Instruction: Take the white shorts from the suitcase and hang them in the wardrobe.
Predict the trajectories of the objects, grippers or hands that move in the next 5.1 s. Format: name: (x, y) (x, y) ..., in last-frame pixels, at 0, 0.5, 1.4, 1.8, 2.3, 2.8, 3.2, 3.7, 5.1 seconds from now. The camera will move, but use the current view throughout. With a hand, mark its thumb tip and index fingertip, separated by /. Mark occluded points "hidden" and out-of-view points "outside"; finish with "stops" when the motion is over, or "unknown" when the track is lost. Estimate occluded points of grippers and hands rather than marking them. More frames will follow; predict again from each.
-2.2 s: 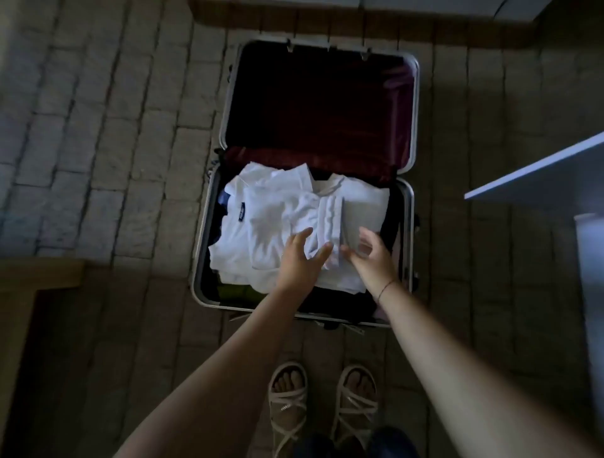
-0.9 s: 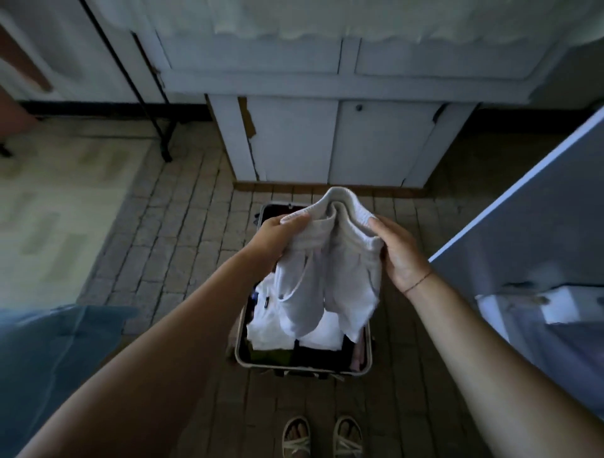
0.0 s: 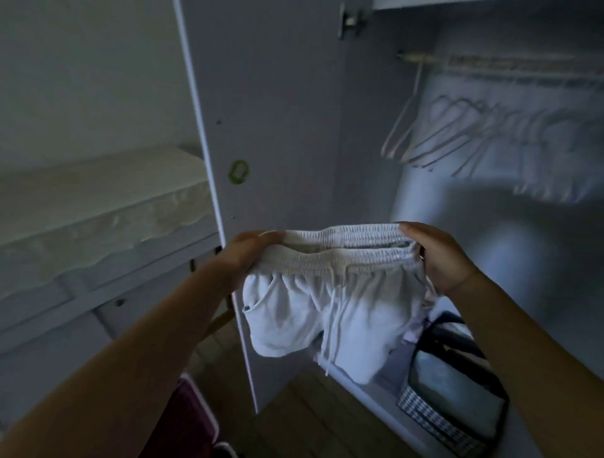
white drawstring shorts: (332, 297) (466, 236) (487, 205) (505, 208) (509, 221) (523, 246) (524, 251) (518, 255) (522, 261)
light blue wire hanger: hidden outside outside outside outside outside outside outside (594, 219)
left hand: (285, 232)/(285, 239) (431, 171)/(428, 181) (519, 149)/(515, 160) (521, 149)/(519, 160) (531, 158)/(529, 167) (550, 170)/(547, 180) (554, 169)/(549, 179) (552, 180)/(549, 189) (484, 160)/(491, 182)
right hand: (400, 223)/(394, 226) (550, 188)/(544, 191) outside outside outside outside outside outside outside

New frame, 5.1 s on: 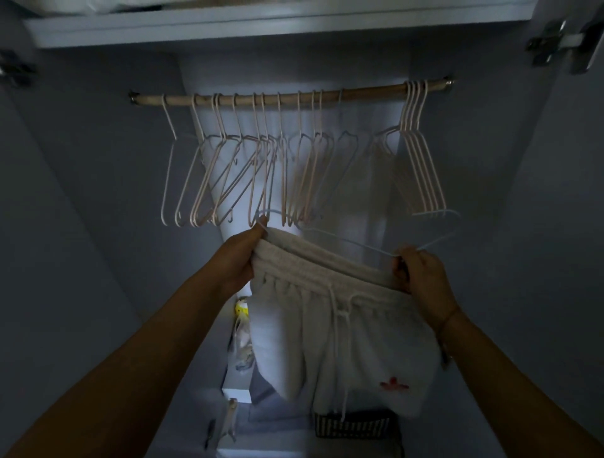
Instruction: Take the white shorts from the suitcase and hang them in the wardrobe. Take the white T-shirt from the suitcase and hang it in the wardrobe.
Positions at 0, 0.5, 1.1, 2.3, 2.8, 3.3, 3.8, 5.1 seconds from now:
white drawstring shorts: (342, 326) (343, 318) (372, 329) (417, 302) (369, 221) (380, 213) (377, 222) hidden
light blue wire hanger: (373, 260) (373, 271) (381, 246) (411, 224) (383, 135) (380, 136) (379, 147) hidden
left hand: (265, 216)/(283, 234) (262, 216)/(274, 235) (309, 225)/(293, 251) (341, 196)/(356, 202) (413, 191)/(410, 177) (405, 172)/(402, 165) (393, 189)/(395, 182) outside
right hand: (400, 244)/(396, 269) (385, 252)/(393, 280) (376, 221)/(382, 242) (439, 237)/(436, 222) (391, 145)/(393, 134) (389, 138)/(389, 130) (381, 159)/(390, 146) outside

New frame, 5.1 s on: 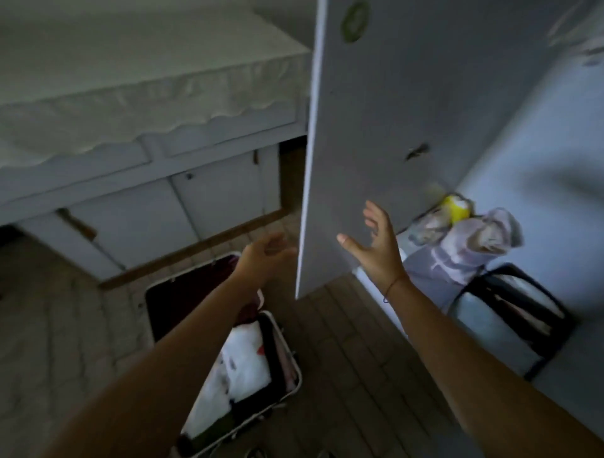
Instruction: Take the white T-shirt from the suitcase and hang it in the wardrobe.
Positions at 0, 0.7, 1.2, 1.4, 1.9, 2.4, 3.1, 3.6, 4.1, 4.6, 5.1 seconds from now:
white T-shirt with red trefoil logo: (235, 359) (235, 359) (235, 359) (235, 361) (226, 361) (191, 336) (83, 246) (285, 211) (485, 218) outside outside
left hand: (296, 253)/(286, 236) (199, 360)/(195, 357) (233, 365)/(234, 370) (230, 368)/(232, 371) (228, 355)/(227, 358) (203, 318)/(204, 323) (143, 185)/(96, 177) (288, 28)/(280, 50) (532, 36)/(483, 70) outside outside
right hand: (339, 237)/(364, 206) (227, 344)/(237, 325) (227, 354)/(233, 332) (221, 351)/(225, 331) (222, 342)/(230, 340) (207, 309)/(208, 301) (191, 104)/(204, 124) (405, 78)/(428, 132) outside outside outside

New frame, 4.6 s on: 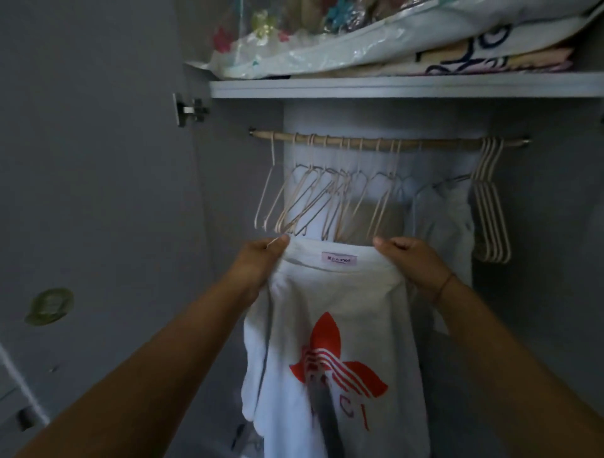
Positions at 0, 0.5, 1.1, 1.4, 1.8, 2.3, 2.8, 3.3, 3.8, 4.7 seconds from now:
white T-shirt with red trefoil logo: (332, 349) (337, 285) (344, 269) (350, 277) (361, 309) (363, 335) (369, 360) (368, 334) (368, 323) (375, 345)
lavender-blue wire hanger: (415, 198) (415, 198) (415, 198) (422, 202) (440, 243) (460, 201) (455, 192) (428, 210) (402, 268) (374, 276)
left hand: (287, 236)/(294, 249) (356, 195)/(356, 208) (353, 199)/(355, 209) (356, 207)/(358, 218) (375, 224)/(375, 233) (381, 241)/(381, 250) (381, 252)/(382, 266) (367, 226)/(374, 238) (312, 223)/(318, 224) (365, 244)/(358, 261)
right hand: (372, 240)/(378, 256) (419, 177)/(418, 187) (415, 183)/(412, 181) (422, 175)/(421, 177) (454, 210)/(445, 229) (519, 191)/(494, 200) (503, 188)/(488, 199) (471, 219)/(466, 229) (429, 253)/(434, 273) (369, 248)/(388, 266)

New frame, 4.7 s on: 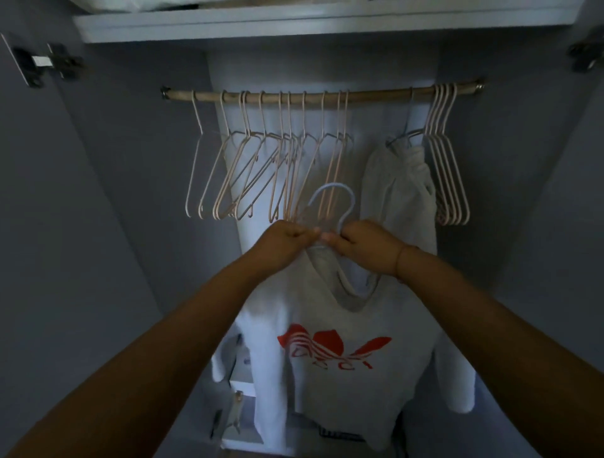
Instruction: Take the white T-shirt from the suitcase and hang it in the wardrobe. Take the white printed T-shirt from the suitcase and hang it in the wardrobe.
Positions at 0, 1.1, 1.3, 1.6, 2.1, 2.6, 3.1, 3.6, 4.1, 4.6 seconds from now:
white T-shirt with red trefoil logo: (340, 345) (369, 338) (407, 345) (421, 358) (401, 294) (385, 224) (377, 233) (368, 253) stops
lavender-blue wire hanger: (332, 260) (375, 231) (407, 240) (416, 248) (405, 191) (386, 139) (384, 145) (384, 155) hidden hidden
left hand: (318, 227)/(312, 246) (319, 220)/(323, 224) (362, 217)/(362, 206) (428, 212)/(397, 205) (417, 189)/(423, 196) (407, 149)/(404, 150) (397, 155)/(400, 150) (376, 180)/(370, 173) (210, 386)/(199, 357) outside
right hand: (323, 231)/(346, 250) (436, 234)/(440, 258) (475, 252)/(471, 283) (472, 277)/(455, 291) (422, 236)/(418, 241) (404, 158)/(401, 177) (397, 158)/(387, 172) (382, 187)/(410, 171) (247, 332)/(268, 292) outside

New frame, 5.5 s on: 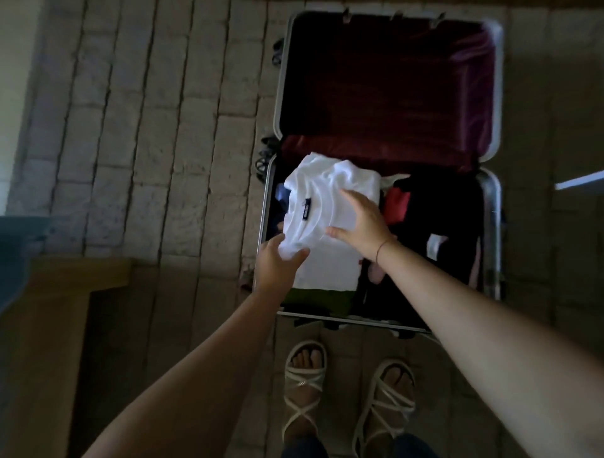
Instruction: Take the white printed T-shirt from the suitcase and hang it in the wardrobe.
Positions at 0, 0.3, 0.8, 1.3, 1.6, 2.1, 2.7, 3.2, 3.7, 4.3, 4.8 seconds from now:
white T-shirt with black cat print: (328, 225) (319, 225) (318, 211) hidden hidden hidden hidden hidden hidden hidden hidden
left hand: (308, 248)/(284, 235) (306, 253)/(274, 240) (286, 234)/(276, 238) outside unknown
right hand: (324, 229)/(341, 189) (322, 196)/(352, 161) (351, 176)/(365, 173) outside unknown

